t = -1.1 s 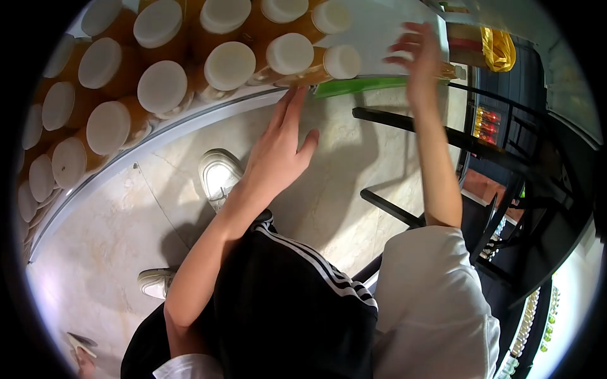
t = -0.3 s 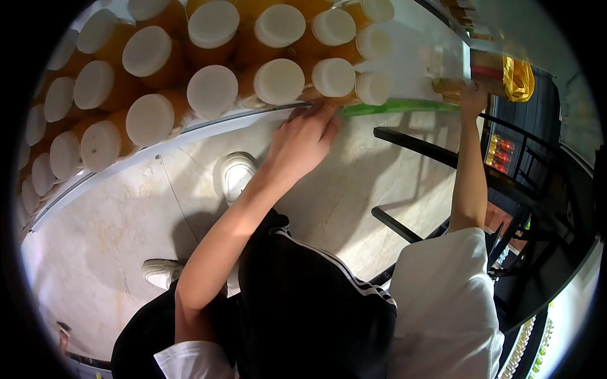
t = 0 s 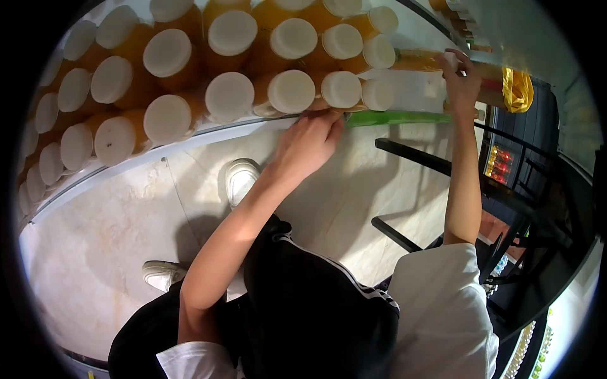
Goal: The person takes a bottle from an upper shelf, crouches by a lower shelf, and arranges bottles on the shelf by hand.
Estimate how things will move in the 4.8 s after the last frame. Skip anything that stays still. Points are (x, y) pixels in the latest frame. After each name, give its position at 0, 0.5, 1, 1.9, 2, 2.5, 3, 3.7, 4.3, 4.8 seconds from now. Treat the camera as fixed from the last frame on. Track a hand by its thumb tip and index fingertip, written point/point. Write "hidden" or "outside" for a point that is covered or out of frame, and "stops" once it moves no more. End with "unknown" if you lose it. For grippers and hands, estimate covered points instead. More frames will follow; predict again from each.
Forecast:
amber tea bottle with white cap: (424, 61) (401, 28) (400, 30) (402, 30) (402, 30) (402, 30) (402, 30) (402, 30) (402, 30) hidden
amber tea bottle with white cap: hidden (468, 110) (468, 110) (463, 110) (462, 110) (430, 74) (399, 59) (396, 63) (405, 67) (404, 32)
left hand: (338, 125)/(338, 118) (340, 129)/(337, 111) (338, 134)/(335, 109) (335, 137)/(333, 111) (335, 138)/(333, 110) (338, 142)/(335, 109) (327, 159)/(321, 118) (315, 176)/(312, 155) (305, 175)/(304, 157) (304, 183)/(300, 166)
right hand: (438, 57)/(448, 54) (399, 23)/(410, 14) (395, 27)/(405, 15) (474, 103)/(482, 108) (473, 103)/(477, 107) (434, 73)/(444, 66) (393, 62)/(403, 49) (386, 66)/(397, 54) (398, 63)/(415, 56) (393, 31)/(414, 24)

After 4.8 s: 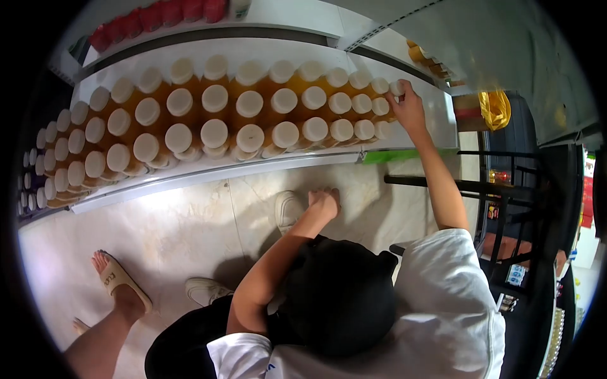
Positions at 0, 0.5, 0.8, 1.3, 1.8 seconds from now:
amber tea bottle with white cap: (391, 93) (402, 96) (406, 98) (401, 95) (399, 95)
left hand: (336, 206)/(332, 195) (336, 206)/(330, 195) (334, 206)/(329, 194) (327, 202)/(323, 191) (324, 200)/(320, 191)
right hand: (385, 92)/(397, 84) (396, 94)/(411, 89) (391, 98)/(411, 91) (385, 95)/(409, 86) (386, 95)/(407, 85)

